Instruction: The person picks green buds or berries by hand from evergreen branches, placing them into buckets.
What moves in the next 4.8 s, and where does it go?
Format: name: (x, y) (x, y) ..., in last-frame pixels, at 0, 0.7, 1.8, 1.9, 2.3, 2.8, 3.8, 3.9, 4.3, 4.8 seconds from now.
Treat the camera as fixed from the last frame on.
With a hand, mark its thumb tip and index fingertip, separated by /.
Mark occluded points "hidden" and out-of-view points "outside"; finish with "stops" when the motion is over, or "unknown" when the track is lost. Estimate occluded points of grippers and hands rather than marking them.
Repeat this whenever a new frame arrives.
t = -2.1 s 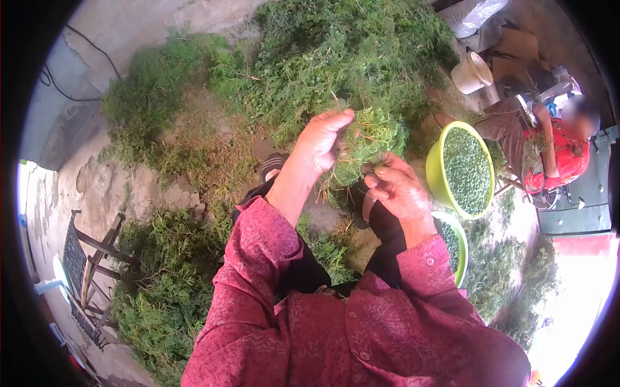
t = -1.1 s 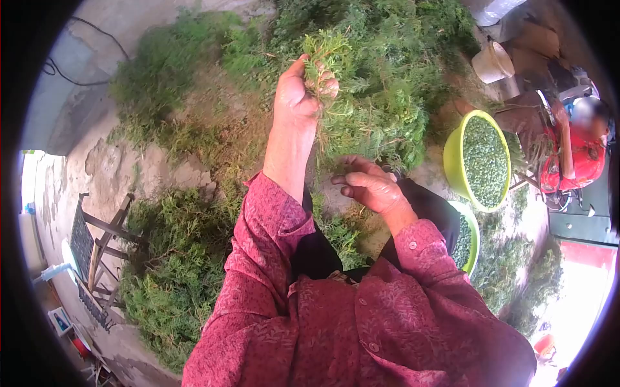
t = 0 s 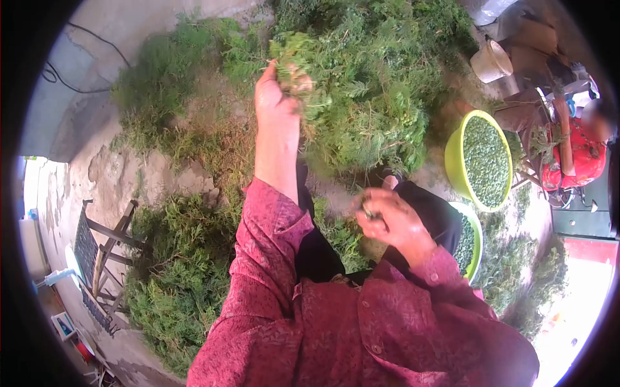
small evergreen sprig: (298, 82) (274, 112) (281, 187) (208, 204) hidden hidden hidden hidden hidden hidden
evergreen sprig with pale berries: hidden hidden hidden hidden hidden hidden (357, 102) (355, 110) (361, 120) (372, 129)
left hand: (274, 63)/(286, 60) (235, 90)/(249, 91) (230, 158)/(238, 146) (192, 184)/(182, 166) (180, 253)/(160, 234) (359, 127)/(362, 123) (351, 122)/(351, 122) (351, 127)/(349, 129) (352, 138)/(350, 138) (372, 126)/(371, 134)
right hand: (368, 206)/(360, 203) (469, 245)/(473, 236) (432, 159)/(435, 154) (469, 147)/(473, 140) (459, 207)/(460, 204) (389, 144)/(389, 141) (404, 143)/(400, 143) (401, 143)/(396, 143) (402, 119)/(393, 122) (380, 124)/(377, 122)

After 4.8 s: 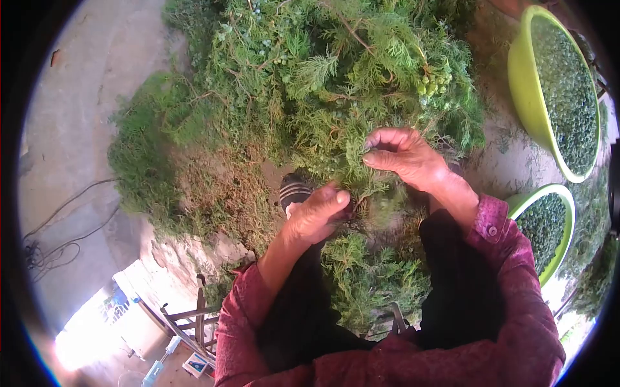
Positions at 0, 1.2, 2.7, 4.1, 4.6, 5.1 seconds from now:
evergreen sprig with pale berries: (356, 184) (334, 176) (373, 210) (368, 222) (257, 206) (286, 188)
left hand: (346, 194)/(363, 182) (328, 190)/(329, 187) (364, 219)/(360, 201) (350, 231)/(346, 226) (241, 198)/(253, 187) (272, 173)/(280, 169)
right hand: (369, 159)/(364, 151) (378, 152)/(374, 159) (359, 185)/(356, 168) (381, 189)/(380, 181) (538, 250)/(539, 232) (318, 226)/(315, 193)

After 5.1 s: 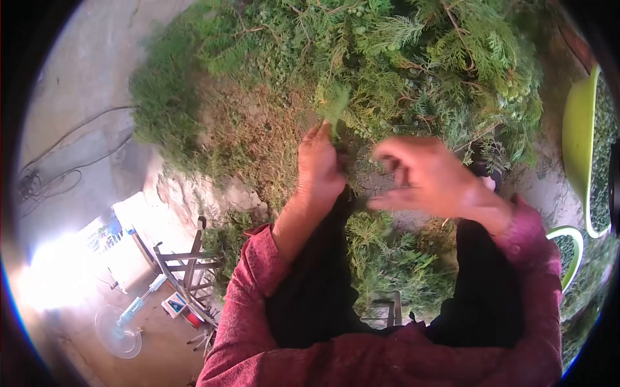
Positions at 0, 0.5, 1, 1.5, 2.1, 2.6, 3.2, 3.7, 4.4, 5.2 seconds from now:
evergreen sprig with pale berries: (339, 145) (360, 142) (380, 172) (306, 140) hidden hidden hidden hidden hidden hidden
long forked evergreen branch: (478, 46) (478, 46) (478, 46) (478, 46) (483, 35) (489, 47) (429, 25) (334, 21) (93, 189) (129, 197)
left hand: (328, 124)/(337, 122) (345, 121)/(356, 121) (395, 170)/(390, 155) (308, 171)/(309, 163) (294, 203)/(282, 180) (402, 118)/(387, 94) (479, 34)/(475, 31) outside (71, 320)/(99, 319) (99, 290)/(115, 287)
right hand: (382, 199)/(386, 160) (379, 174)/(382, 161) (400, 152)/(396, 143) (468, 139)/(464, 130) (507, 85)/(517, 84) (506, 136)/(519, 141) (548, 139)/(540, 134) (531, 142)/(524, 139) unknown

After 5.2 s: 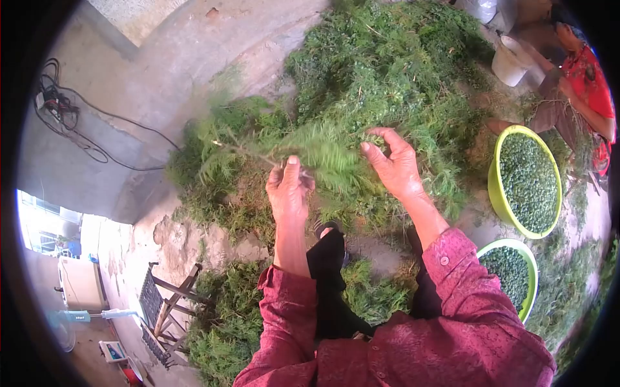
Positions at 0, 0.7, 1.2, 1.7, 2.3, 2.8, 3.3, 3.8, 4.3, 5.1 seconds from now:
long forked evergreen branch: (295, 155) (278, 154) (284, 155) (281, 166) (268, 161) (274, 162) (271, 172) (289, 172) (285, 167) (283, 171)
left hand: (292, 159)/(295, 165) (273, 166)/(277, 157) (282, 162)/(288, 159) (262, 165)/(266, 163) (253, 166)/(259, 166) (259, 162)/(266, 165) (251, 172)/(258, 163) (269, 169)/(275, 161) (265, 162)/(262, 160) (266, 168)/(265, 161)
right hand: (362, 148)/(369, 136) (324, 198)/(326, 191) (323, 219)/(323, 210) (322, 256)/(319, 253) (312, 207)/(311, 208) (310, 218)/(311, 227) (333, 225)/(326, 222) (312, 210)/(306, 216) (307, 222)/(309, 215) (328, 232)/(321, 228)

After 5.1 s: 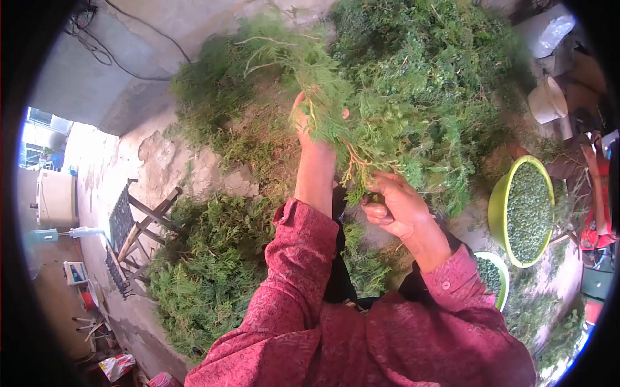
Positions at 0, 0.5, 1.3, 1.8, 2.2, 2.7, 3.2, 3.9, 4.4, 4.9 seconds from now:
long forked evergreen branch: (325, 104) (332, 118) (348, 120) (350, 128) (333, 120) (336, 126) (337, 110) (383, 124) (335, 125) (354, 124)
left hand: (310, 94)/(308, 87) (308, 86)/(308, 99) (338, 91)/(341, 98) (347, 94)/(355, 92) (307, 97)/(323, 87) (319, 91)/(328, 91) (332, 88)/(338, 97) (383, 113)/(380, 129) (318, 99)/(321, 111) (337, 106)/(342, 112)
right hand: (370, 186)/(360, 180) (528, 262)/(530, 257) (394, 182)/(411, 159) (394, 207)/(400, 204) (410, 253)/(414, 250) (385, 203)/(391, 187) (367, 216)/(358, 229) (415, 270)/(402, 295) (514, 281)/(513, 276) (437, 199)/(443, 178)

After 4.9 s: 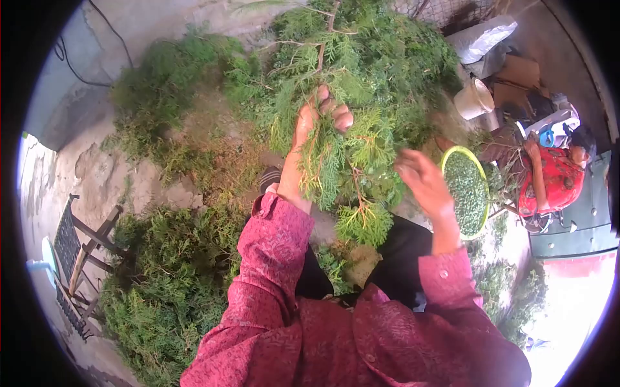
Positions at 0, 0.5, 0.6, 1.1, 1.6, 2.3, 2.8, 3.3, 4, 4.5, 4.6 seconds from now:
long forked evergreen branch: (331, 111) (339, 118) (341, 115) (351, 116) (369, 124) (364, 130) (357, 126) (352, 125) (327, 121) (337, 121) (337, 121)
left hand: (318, 95)/(320, 101) (330, 97)/(331, 101) (333, 92)/(333, 97) (326, 97)/(338, 92) (361, 99)/(367, 102) (359, 104)/(376, 108) (356, 105)/(373, 108) (352, 101)/(364, 104) (326, 95)/(339, 99) (330, 99)/(348, 100) (325, 98)/(341, 100)
right hand: (400, 169)/(401, 154) (399, 173)/(396, 177) (414, 192)/(409, 197) (413, 203)/(427, 176) (383, 170)/(386, 157) (419, 166)/(428, 148) (382, 162)/(390, 138) (379, 147)/(382, 138) (408, 190)/(401, 185) (379, 147)/(385, 148) (379, 145)/(383, 149)

